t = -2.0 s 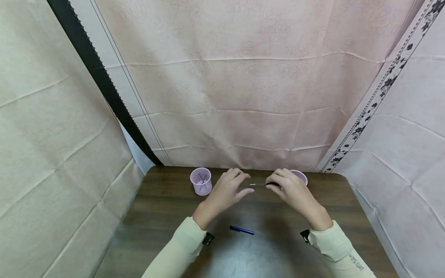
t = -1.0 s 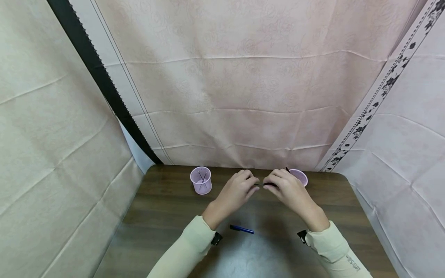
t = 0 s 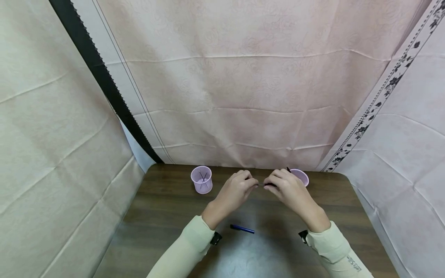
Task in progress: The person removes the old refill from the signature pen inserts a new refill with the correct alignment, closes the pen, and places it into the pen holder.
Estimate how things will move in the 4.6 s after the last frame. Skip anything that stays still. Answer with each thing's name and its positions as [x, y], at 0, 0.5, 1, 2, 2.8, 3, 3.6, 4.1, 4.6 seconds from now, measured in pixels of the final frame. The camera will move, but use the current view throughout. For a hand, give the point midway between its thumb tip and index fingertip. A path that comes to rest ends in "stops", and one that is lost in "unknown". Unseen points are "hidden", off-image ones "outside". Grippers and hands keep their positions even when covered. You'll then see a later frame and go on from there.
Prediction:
thin pen refill: [261, 185] [259, 184] [258, 185] [256, 185] [254, 185] [253, 185] [248, 185] [249, 192] [250, 195]
left hand: [257, 185] [254, 185] [252, 185] [247, 185] [245, 185] [243, 186] [238, 187] [241, 193] [242, 196]

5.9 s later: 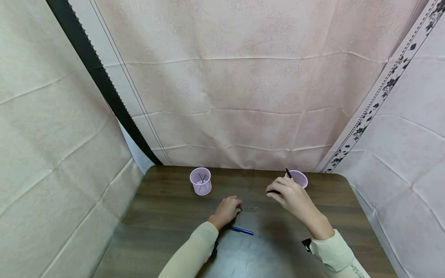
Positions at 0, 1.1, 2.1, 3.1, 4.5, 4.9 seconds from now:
left hand: [239, 210] [239, 211] [238, 210] [237, 202] [235, 183] [229, 181]

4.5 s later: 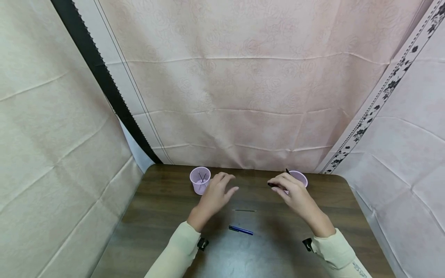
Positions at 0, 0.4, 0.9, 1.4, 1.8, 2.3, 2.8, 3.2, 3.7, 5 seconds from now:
left hand: [235, 183] [229, 181] [216, 177] [204, 175] stops

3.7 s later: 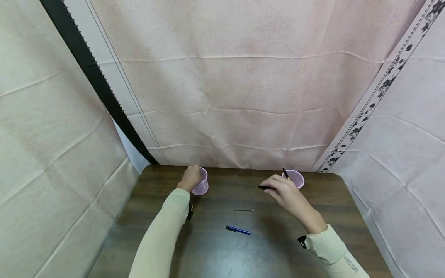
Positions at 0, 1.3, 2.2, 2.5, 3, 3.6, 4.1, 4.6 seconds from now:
black pen grip section: [264, 188] [268, 186] [267, 186] [267, 185] [267, 185] [268, 185] [271, 182] [272, 180]
left hand: [199, 176] [199, 175] [199, 176] [199, 177] [199, 174] [199, 174] [200, 170] [205, 168]
right hand: [261, 188] [263, 188] [264, 187] [263, 187] [264, 186] [264, 186] [267, 183] [268, 180]

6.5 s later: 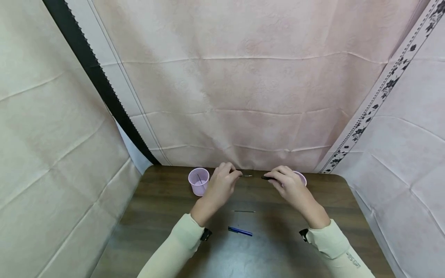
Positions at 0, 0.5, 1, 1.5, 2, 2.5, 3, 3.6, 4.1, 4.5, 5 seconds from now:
thin pen refill: [241, 175] [250, 178] [252, 179] [254, 181] stops
black pen grip section: [268, 178] [267, 180] [265, 181] [263, 183] stops
left hand: [239, 175] [241, 178] [245, 179] [248, 181] [250, 181] [251, 181] [248, 181] [246, 184] [247, 184] stops

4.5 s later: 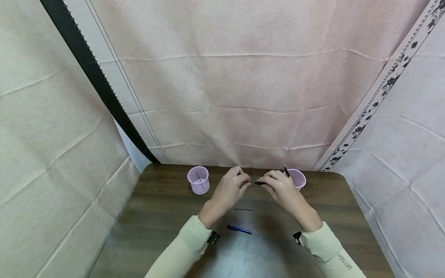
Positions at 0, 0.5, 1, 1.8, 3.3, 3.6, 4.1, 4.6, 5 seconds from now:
black pen grip section: [261, 183] [262, 183] [264, 182] [267, 181] [270, 186] stops
left hand: [249, 183] [250, 183] [246, 180] [235, 189] [240, 225] [240, 228] stops
right hand: [259, 183] [259, 184] [263, 182] [264, 182] [267, 187] stops

